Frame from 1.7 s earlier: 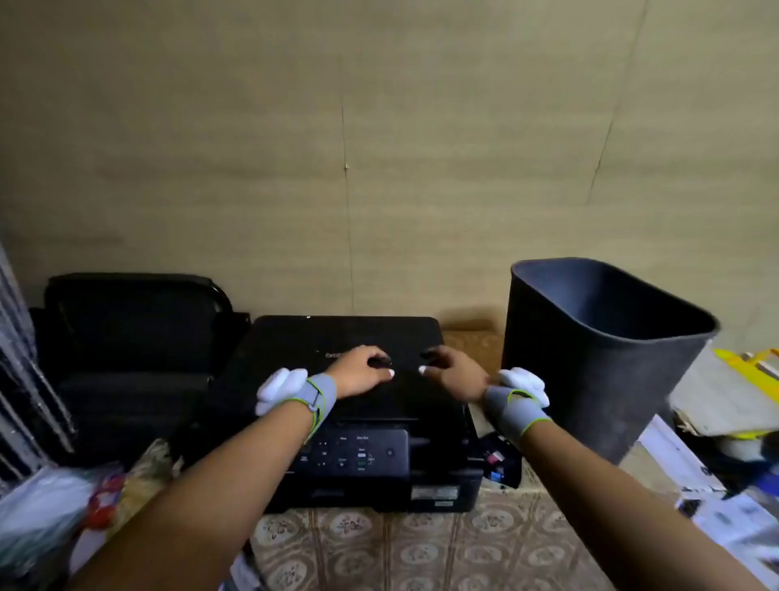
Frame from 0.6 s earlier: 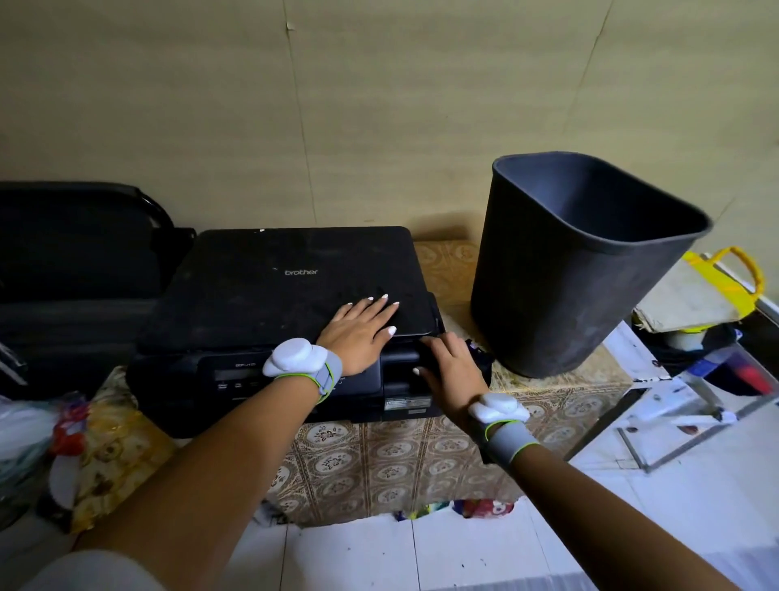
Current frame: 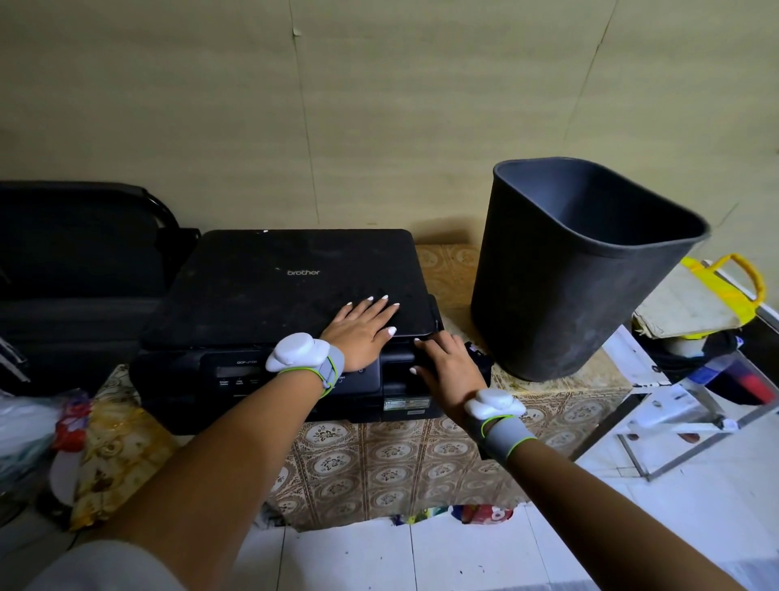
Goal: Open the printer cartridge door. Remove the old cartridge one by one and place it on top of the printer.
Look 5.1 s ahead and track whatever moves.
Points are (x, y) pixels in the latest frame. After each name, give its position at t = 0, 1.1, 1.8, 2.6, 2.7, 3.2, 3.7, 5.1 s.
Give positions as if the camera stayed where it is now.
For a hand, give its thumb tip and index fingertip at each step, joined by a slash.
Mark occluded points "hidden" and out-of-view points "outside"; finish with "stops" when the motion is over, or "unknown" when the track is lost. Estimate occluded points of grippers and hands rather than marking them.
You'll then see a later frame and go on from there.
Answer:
black printer cartridge door: (408, 383) (409, 382) (410, 384) (415, 431) (416, 442) (417, 454) stops
right hand: (413, 366)/(417, 340) (423, 388)/(436, 341) (433, 394)/(439, 365) (440, 459)/(444, 438) (443, 475)/(442, 448) (450, 462)/(445, 466) (404, 382)/(424, 396) (426, 374)/(444, 396)

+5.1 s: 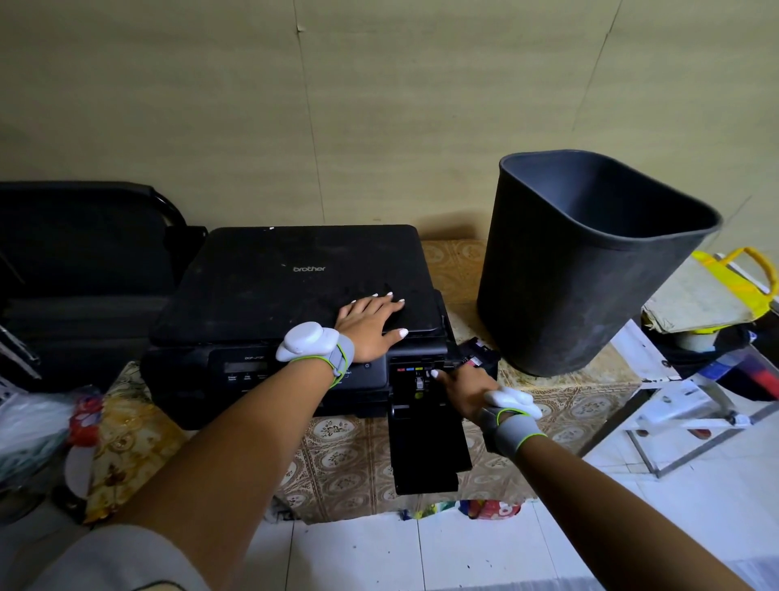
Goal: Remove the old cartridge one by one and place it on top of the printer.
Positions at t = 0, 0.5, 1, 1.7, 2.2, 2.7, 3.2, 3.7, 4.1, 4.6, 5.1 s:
right hand: (432, 370)/(450, 391) (430, 377)/(450, 387) (429, 381)/(448, 383) (425, 379)/(440, 377) (422, 383)/(440, 384) (423, 382)/(443, 382) (428, 386)/(443, 379) (427, 387)/(444, 373) (428, 392)/(447, 380) (423, 400)/(462, 379) (421, 404)/(447, 404)

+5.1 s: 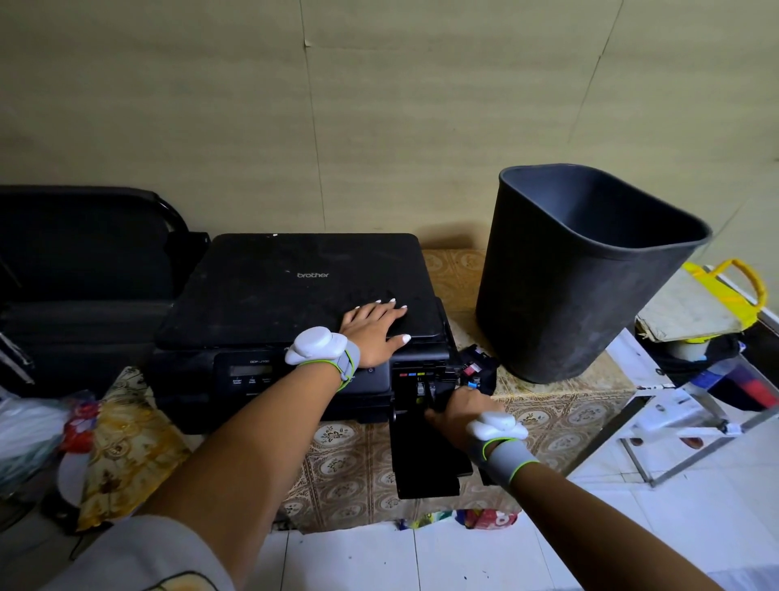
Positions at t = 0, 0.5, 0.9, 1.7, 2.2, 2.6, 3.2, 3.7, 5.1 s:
wide black ink cartridge: (442, 395) (456, 409) (482, 382) (403, 299) (380, 282) stops
yellow ink cartridge: (420, 389) (420, 389) (420, 389) (420, 389) (420, 389) (420, 389) (419, 394) (419, 393) (457, 300)
left hand: (405, 333)/(402, 303) (406, 334)/(403, 304) (399, 320)/(404, 305) (348, 314)/(348, 290) (342, 327)/(341, 301) (360, 327)/(347, 296) stops
right hand: (423, 409)/(448, 409) (435, 426)/(470, 428) (471, 383)/(498, 374) (398, 307)/(433, 306) (369, 284)/(409, 293) (394, 321)/(425, 330) (417, 390)/(434, 386) (420, 389)/(429, 386) (463, 291)/(477, 287)

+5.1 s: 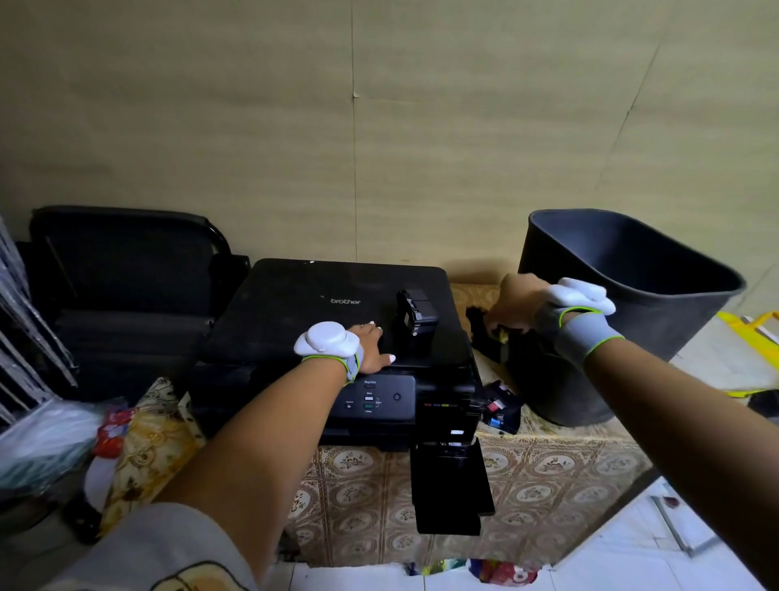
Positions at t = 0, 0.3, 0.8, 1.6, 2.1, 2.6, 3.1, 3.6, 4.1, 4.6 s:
yellow ink cartridge: (486, 334) (457, 314) (437, 307) stops
right hand: (491, 325)/(506, 322) (457, 317)/(478, 319) (436, 316)/(455, 320) (436, 299)/(457, 326) (486, 347)/(505, 365) (490, 408)/(509, 393) (484, 414)/(493, 397) (478, 407)/(496, 389) (474, 400)/(501, 385) (481, 412)/(507, 383)

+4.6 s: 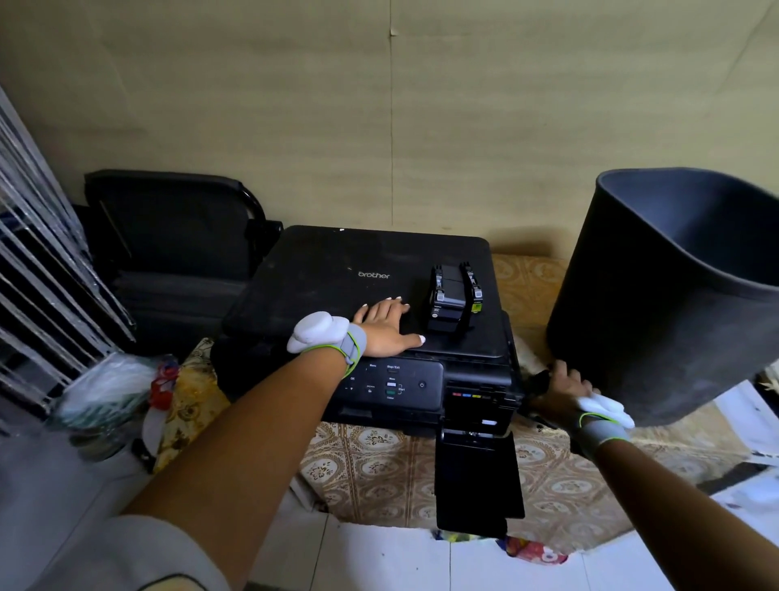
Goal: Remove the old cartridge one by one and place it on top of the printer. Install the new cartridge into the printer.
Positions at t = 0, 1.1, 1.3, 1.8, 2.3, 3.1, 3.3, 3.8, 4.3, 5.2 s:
magenta ink cartridge: (538, 384) (517, 310) (507, 314) (479, 336) (469, 356) (443, 399) (440, 395) (441, 392) (464, 430) (472, 436)
left hand: (419, 336)/(405, 303) (472, 281)/(476, 279) (485, 294)/(483, 284) (453, 323)/(456, 304) (440, 345)/(447, 326) (414, 384)/(420, 381) (404, 384)/(411, 382) (412, 383)/(414, 381) (418, 376)/(422, 388) (415, 341)/(405, 305)
right hand: (518, 404)/(552, 373) (501, 336)/(536, 273) (490, 344)/(523, 271) (473, 364)/(514, 285) (476, 371)/(487, 359) (474, 431)/(493, 382) (465, 410)/(489, 357) (450, 391)/(483, 418) (476, 440)/(497, 442) (461, 447)/(484, 437)

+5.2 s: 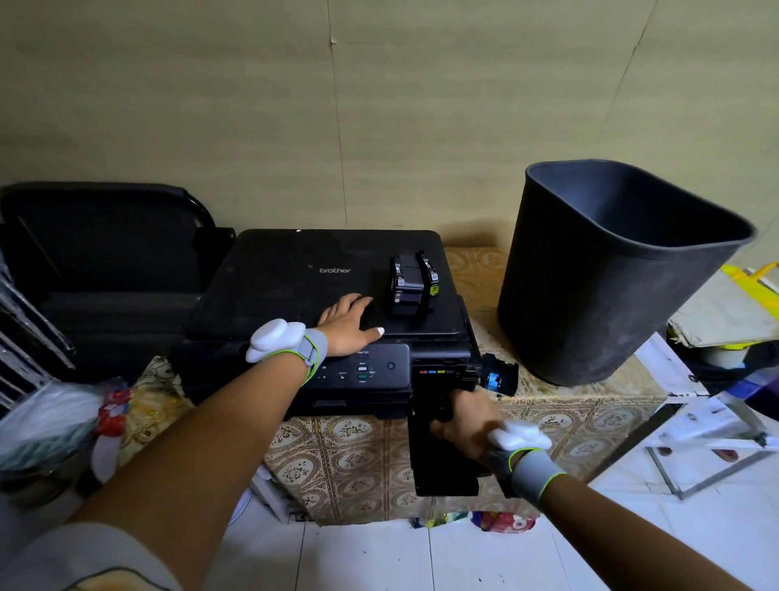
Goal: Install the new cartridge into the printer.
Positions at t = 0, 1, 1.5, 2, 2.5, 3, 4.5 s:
magenta ink cartridge: (439, 406) (427, 392) (427, 390) (426, 391) (424, 387) (424, 389) (420, 392)
left hand: (380, 327)/(367, 296) (380, 329)/(370, 295) (381, 328)/(371, 295) (380, 329)/(371, 296) (380, 328)/(372, 293) (381, 327)/(373, 294) (376, 299)/(376, 279)
right hand: (431, 419)/(450, 408) (422, 403)/(436, 401) (422, 404)/(437, 396) (415, 399)/(433, 395) (419, 395)/(433, 397) (418, 391)/(438, 397) (476, 371)/(506, 362)

